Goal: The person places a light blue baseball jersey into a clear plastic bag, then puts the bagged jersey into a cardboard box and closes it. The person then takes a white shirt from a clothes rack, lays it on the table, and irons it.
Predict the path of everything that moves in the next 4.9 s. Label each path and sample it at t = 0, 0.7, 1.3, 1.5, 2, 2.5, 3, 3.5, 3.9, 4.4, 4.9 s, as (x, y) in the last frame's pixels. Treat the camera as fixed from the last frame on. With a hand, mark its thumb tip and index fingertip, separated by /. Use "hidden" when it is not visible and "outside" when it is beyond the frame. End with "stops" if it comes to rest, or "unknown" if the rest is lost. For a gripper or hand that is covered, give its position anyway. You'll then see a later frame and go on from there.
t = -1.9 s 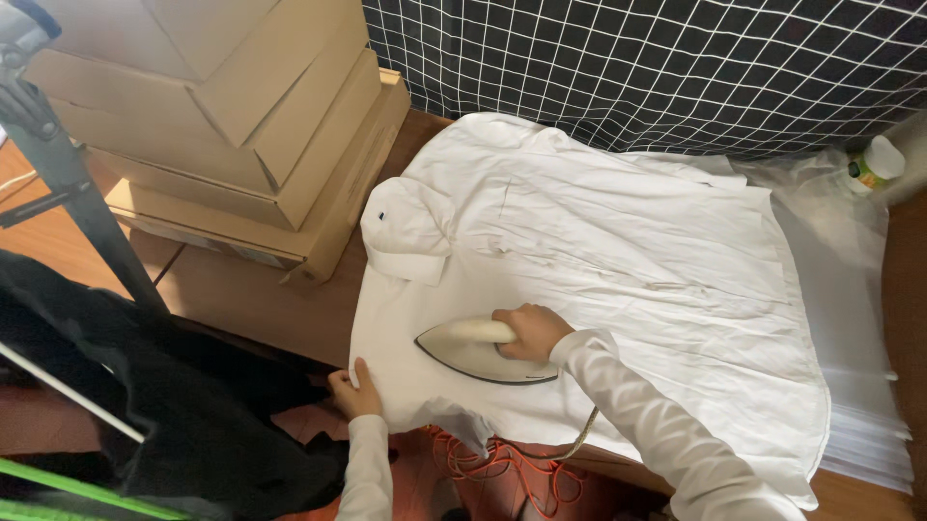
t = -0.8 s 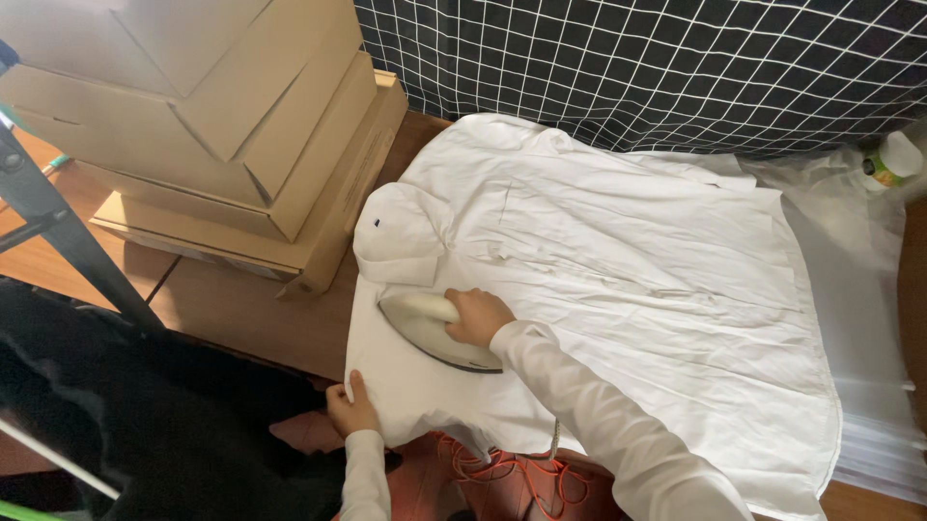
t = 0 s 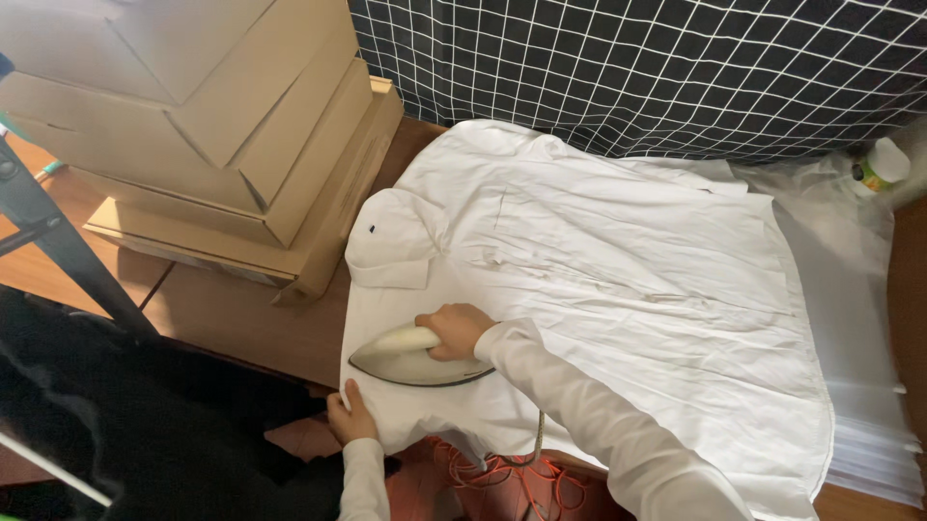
cream electric iron: (420, 355) (423, 365) (435, 340) (446, 372) (470, 315) (486, 338) (503, 348) (522, 369) (540, 417) (552, 325) (529, 337)
left hand: (349, 390)/(353, 410) (337, 396)/(351, 405) (339, 394)/(352, 403) (341, 394)/(352, 404) (362, 395)/(346, 379) (403, 376)/(380, 354) stops
right hand: (436, 358)/(428, 343) (437, 373)/(431, 353) (445, 344)/(445, 325) (462, 380)/(459, 361) (485, 320)/(488, 306) (504, 344)/(504, 327) (522, 358)/(516, 336) (539, 384)/(534, 352) (565, 432)/(548, 404) (570, 331)/(575, 318) (549, 343)/(546, 330)

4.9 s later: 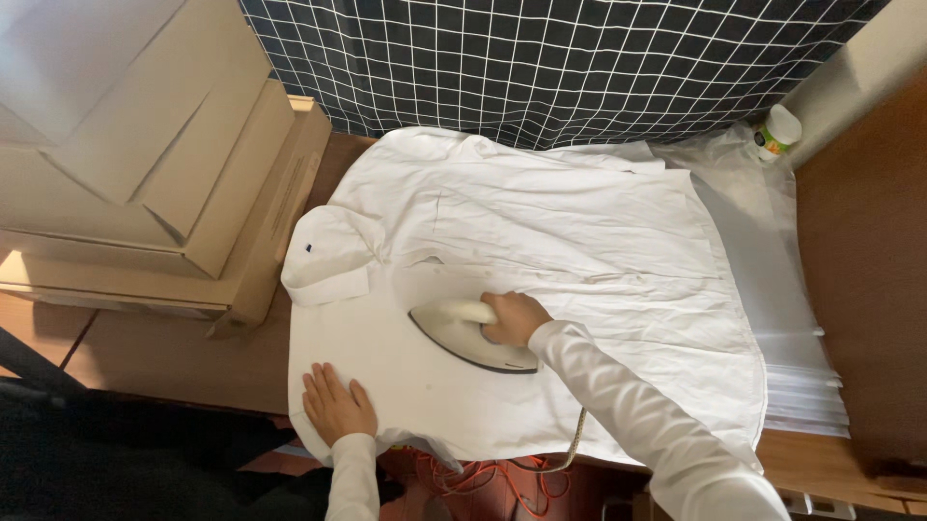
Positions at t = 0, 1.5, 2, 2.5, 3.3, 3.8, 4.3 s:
cream electric iron: (472, 333) (427, 300) (459, 379) (483, 313) (509, 328) (515, 388) (530, 344)
right hand: (491, 336)/(489, 324) (440, 303)/(447, 285) (477, 387)/(467, 369) (503, 317)/(503, 303) (527, 334)/(523, 315) (536, 400)/(528, 382) (549, 354)/(545, 333)

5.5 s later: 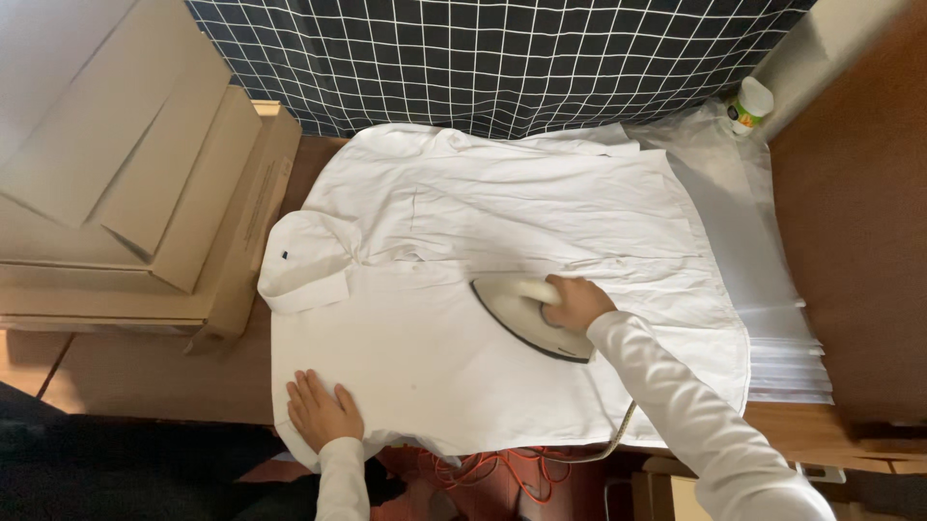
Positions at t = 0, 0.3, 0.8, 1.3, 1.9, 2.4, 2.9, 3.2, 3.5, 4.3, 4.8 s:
cream electric iron: (530, 311) (537, 328) (547, 375) (554, 327) (547, 345) (476, 337) (560, 342) (535, 354) (533, 366) (578, 393) (674, 386)
left hand: (337, 396)/(309, 380) (337, 397)/(309, 380) (338, 394)/(309, 379) (337, 397)/(307, 381) (338, 395)/(308, 379) (337, 396)/(307, 380) (335, 399)/(307, 381) (433, 375)/(413, 346) (455, 371)/(435, 343) stops
right hand: (550, 319)/(548, 305) (557, 338)/(555, 320) (572, 390)/(561, 370) (577, 337)/(574, 315) (544, 346)/(547, 348) (469, 331)/(478, 334) (568, 330)/(565, 350) (536, 348)/(535, 352) (529, 360)/(536, 376) (582, 398)/(587, 402) (682, 387)/(687, 404)

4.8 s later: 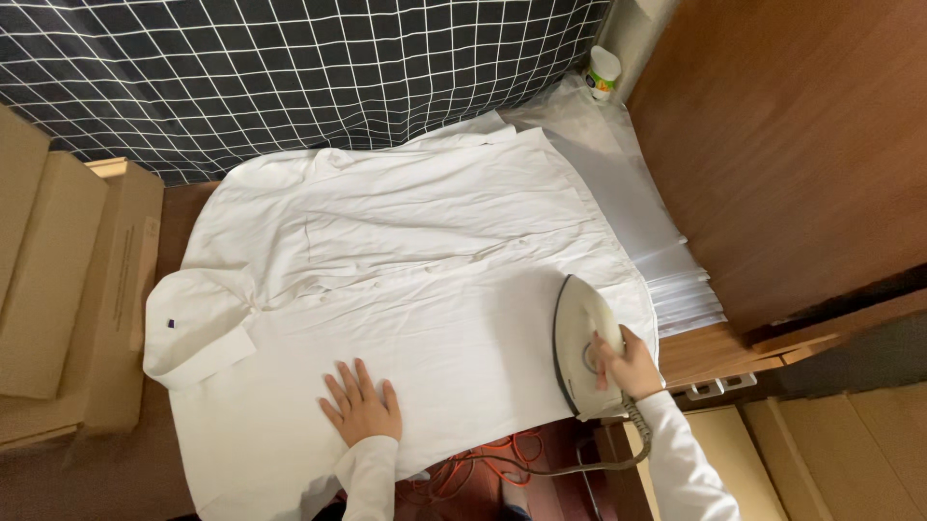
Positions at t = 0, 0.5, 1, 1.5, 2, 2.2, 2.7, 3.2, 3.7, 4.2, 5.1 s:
cream electric iron: (588, 347) (564, 342) (614, 310) (541, 313) (607, 287) (606, 283) (597, 296) (573, 311) (607, 288) (484, 344) (602, 292)
right hand: (594, 346)/(603, 360) (566, 333)/(578, 349) (622, 300)/(625, 317) (540, 300)/(550, 314) (613, 274)/(615, 288) (608, 270)/(612, 284) (603, 285)/(605, 297) (574, 300)/(580, 311) (614, 278)/(613, 298) (482, 338)/(487, 342) (609, 279)/(608, 294)

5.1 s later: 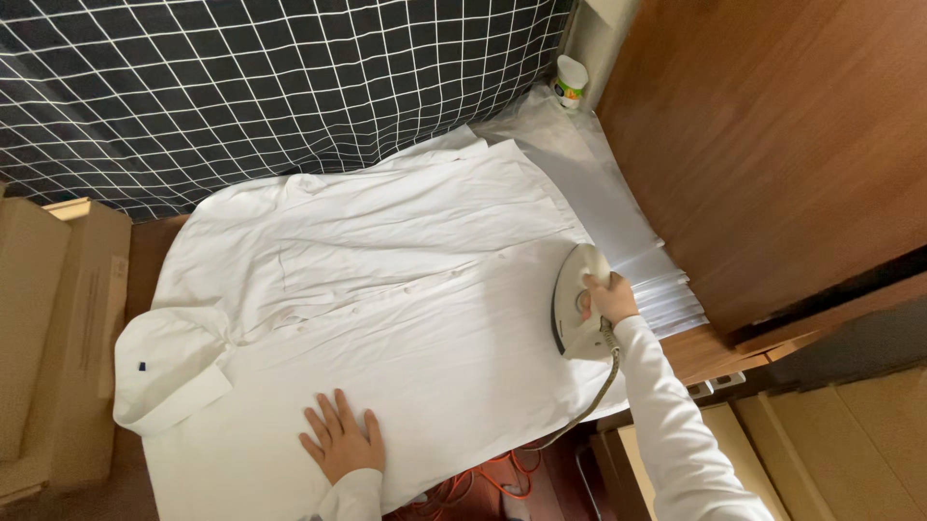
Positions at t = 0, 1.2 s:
cream electric iron: (582, 301) (585, 382)
right hand: (588, 288)/(589, 303) (589, 386)/(593, 394)

